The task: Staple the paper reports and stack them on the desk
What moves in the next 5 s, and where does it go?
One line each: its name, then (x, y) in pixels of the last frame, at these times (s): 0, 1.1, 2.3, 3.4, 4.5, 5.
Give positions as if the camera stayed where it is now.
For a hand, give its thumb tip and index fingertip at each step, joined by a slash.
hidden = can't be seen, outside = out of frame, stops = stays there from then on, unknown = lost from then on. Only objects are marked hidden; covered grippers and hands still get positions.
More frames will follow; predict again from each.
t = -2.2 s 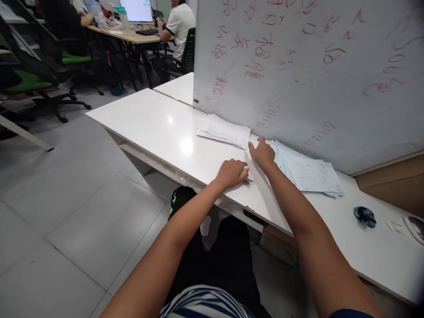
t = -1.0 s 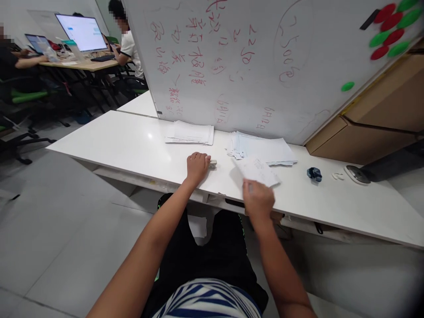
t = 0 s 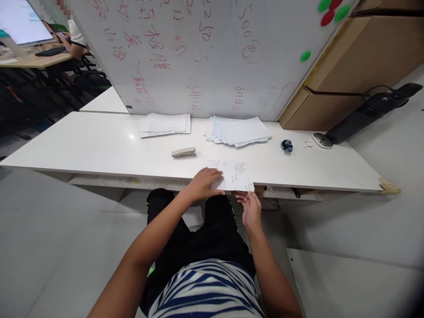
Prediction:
handwritten paper report: (229, 176) (226, 173) (226, 173) (216, 167) stops
left hand: (225, 194)/(224, 180) (242, 190)/(243, 183) (242, 190)/(242, 185) (187, 144)/(183, 139) (189, 147)/(187, 143) (188, 146)/(187, 143)
right hand: (248, 190)/(244, 193) (255, 191)/(245, 195) (251, 194)/(244, 197) (234, 169)/(231, 166) stops

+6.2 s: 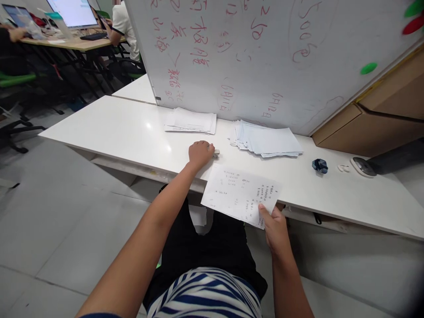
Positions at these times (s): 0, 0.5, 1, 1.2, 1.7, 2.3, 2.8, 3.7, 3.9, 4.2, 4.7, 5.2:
handwritten paper report: (240, 194) (225, 135) (198, 122) (191, 119) stops
blank white paper report: (272, 140) (272, 140) (272, 140) (272, 140) (271, 138) (280, 137) (286, 138) (249, 175) (247, 176) (247, 173) (250, 182) (250, 177)
right hand: (260, 204)/(260, 196) (238, 150)/(240, 144) unknown

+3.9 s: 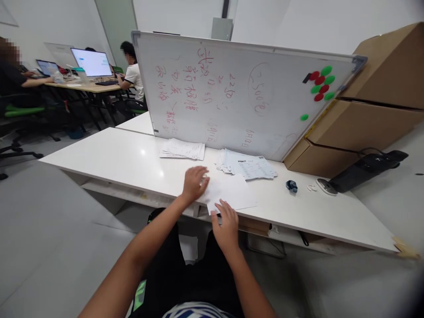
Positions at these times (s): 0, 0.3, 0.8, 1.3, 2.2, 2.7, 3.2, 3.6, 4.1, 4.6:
blank white paper report: (229, 193) (231, 192) (233, 199) (233, 195) (232, 199) (233, 199) (232, 212) (232, 200) (226, 197) (227, 195)
left hand: (210, 179)/(211, 173) (231, 214)/(229, 200) (217, 204)/(222, 199) (228, 213)/(229, 201) (227, 206)/(226, 204) (226, 214)/(226, 207) (222, 230)/(226, 226) (203, 169)/(203, 166) (204, 168)/(204, 166) (207, 169)/(207, 166)
right hand: (216, 212)/(216, 205) (247, 230)/(241, 230) (255, 219)/(247, 218) (248, 216)/(242, 215) (243, 214)/(238, 215) (248, 215)/(239, 217) (253, 219)/(246, 218) (249, 210)/(247, 206) (242, 205)/(241, 201) (242, 205)/(241, 202)

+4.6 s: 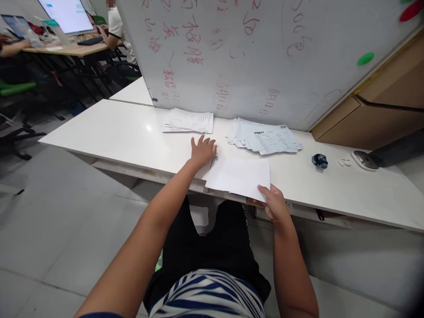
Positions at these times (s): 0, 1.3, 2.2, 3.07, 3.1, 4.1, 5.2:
blank white paper report: (238, 174) (234, 146) (190, 119) stops
printed PONY form sheet: (276, 140) (276, 140) (263, 136) (277, 137) (277, 137) (246, 176) (259, 174)
left hand: (214, 145)/(215, 141) (213, 148)/(213, 148) (211, 145)/(211, 150) (210, 143)/(208, 151) (210, 143)/(208, 151) (210, 144)/(208, 150) (255, 148)/(253, 141)
right hand: (256, 184)/(255, 180) (251, 161)/(251, 158) (250, 139)/(252, 136) (266, 144)/(272, 142) (268, 143)/(273, 141) (235, 195)/(241, 181) (249, 190)/(252, 179)

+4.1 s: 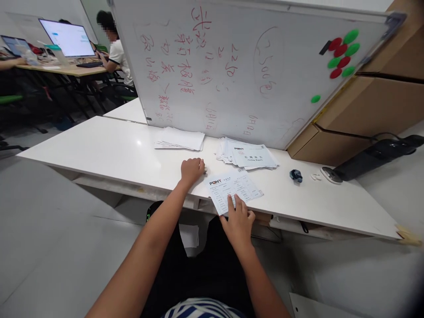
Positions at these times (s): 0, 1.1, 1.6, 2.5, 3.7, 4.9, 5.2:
printed PONY form sheet: (235, 191) (247, 189) (248, 189) (248, 189) (248, 189) hidden hidden
PONY testing report: (252, 156) (257, 154) (258, 154) (259, 154) (257, 154) (250, 202) (244, 215)
left hand: (202, 161)/(200, 167) (242, 165)/(240, 159) (241, 160)/(241, 159) (243, 164)/(240, 161) (240, 165)/(238, 164) (224, 219)/(230, 216) (217, 211)/(222, 210)
right hand: (225, 211)/(230, 196) (238, 206)/(241, 194) (237, 206)/(241, 194) (237, 205)/(241, 194) (236, 205)/(241, 194) (281, 216)/(280, 213) (269, 228)/(266, 227)

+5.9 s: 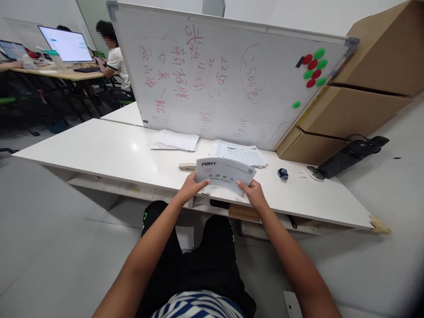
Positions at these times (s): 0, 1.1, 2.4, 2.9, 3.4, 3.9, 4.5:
beige stapler: (187, 167) (187, 167) (197, 170) (196, 167) (197, 167) (197, 169) hidden
PONY testing report: (225, 175) (231, 180) (219, 182) (220, 180) (237, 191) (231, 163) (179, 141)
left hand: (209, 178)/(207, 170) (195, 156)/(197, 159) (200, 157)/(196, 155) (199, 157)/(195, 153) (199, 159)/(195, 156) (198, 159)/(197, 158) (199, 158)/(197, 158)
right hand: (238, 180)/(237, 177) (241, 185)/(240, 182) (229, 186)/(229, 184) (229, 185)/(230, 183) (247, 197)/(248, 195) (238, 171)/(241, 165) (188, 143)/(191, 139)

